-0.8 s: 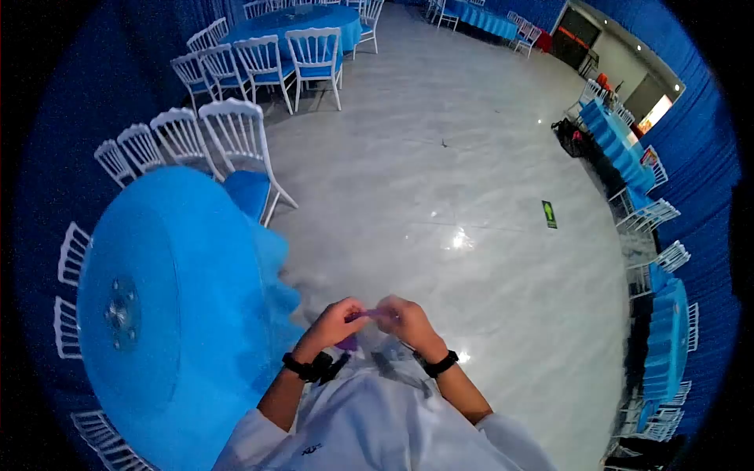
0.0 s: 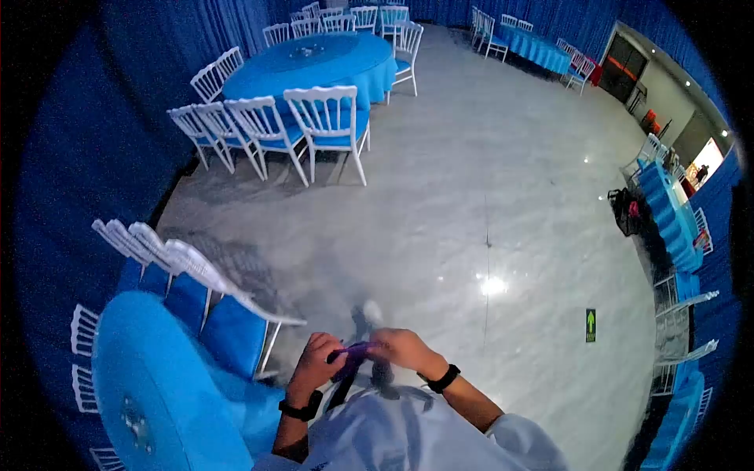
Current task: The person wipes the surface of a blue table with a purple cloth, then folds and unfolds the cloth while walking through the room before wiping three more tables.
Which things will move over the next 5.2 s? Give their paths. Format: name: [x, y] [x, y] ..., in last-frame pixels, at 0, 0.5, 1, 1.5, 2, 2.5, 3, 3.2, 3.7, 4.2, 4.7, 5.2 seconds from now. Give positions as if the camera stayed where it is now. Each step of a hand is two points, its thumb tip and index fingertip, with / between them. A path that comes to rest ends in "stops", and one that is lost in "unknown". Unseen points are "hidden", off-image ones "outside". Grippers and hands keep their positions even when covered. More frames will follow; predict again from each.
purple cloth: [353, 356] [416, 161] [427, 116] [415, 63] [404, 49] [386, 27] [363, 77] [364, 69] [370, 62] [378, 55] [376, 55] [374, 66]
left hand: [345, 354]/[341, 347] [419, 163]/[418, 160] [425, 97]/[423, 97] [407, 55]/[406, 56] [387, 48]/[385, 49] [365, 28]/[365, 28] [354, 83]/[351, 80] [361, 72]/[356, 71] [381, 68]/[378, 62] [391, 52]/[388, 56] [382, 61]/[377, 58] [378, 81]/[373, 83]
right hand: [373, 351]/[376, 343] [421, 180]/[423, 171] [434, 138]/[435, 137] [426, 73]/[426, 73] [419, 51]/[422, 51] [399, 30]/[399, 29] [388, 65]/[384, 66] [377, 74]/[373, 75] [376, 65]/[374, 62] [382, 60]/[378, 57] [378, 54]/[376, 51] [383, 63]/[378, 62]

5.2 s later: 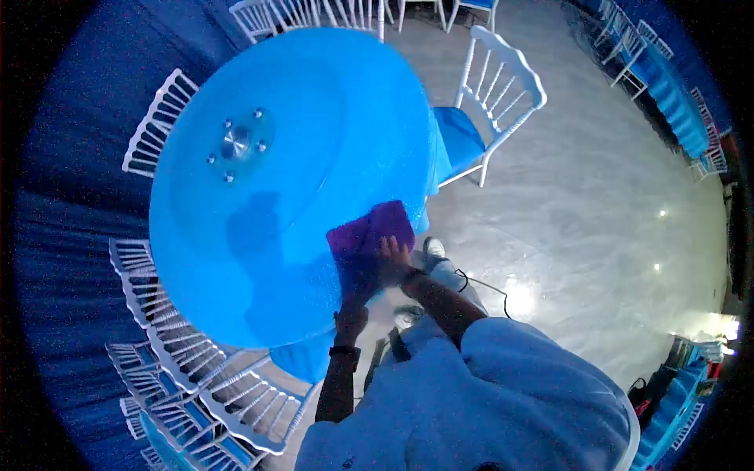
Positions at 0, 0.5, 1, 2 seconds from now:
purple cloth: [370, 244] [396, 207] [424, 132] [456, 196]
left hand: [363, 312]/[357, 299] [394, 251]/[386, 230] [422, 160]/[419, 143] [459, 209]/[451, 207]
right hand: [379, 282]/[374, 252] [414, 215]/[411, 193] [429, 136]/[427, 119] [468, 206]/[468, 203]

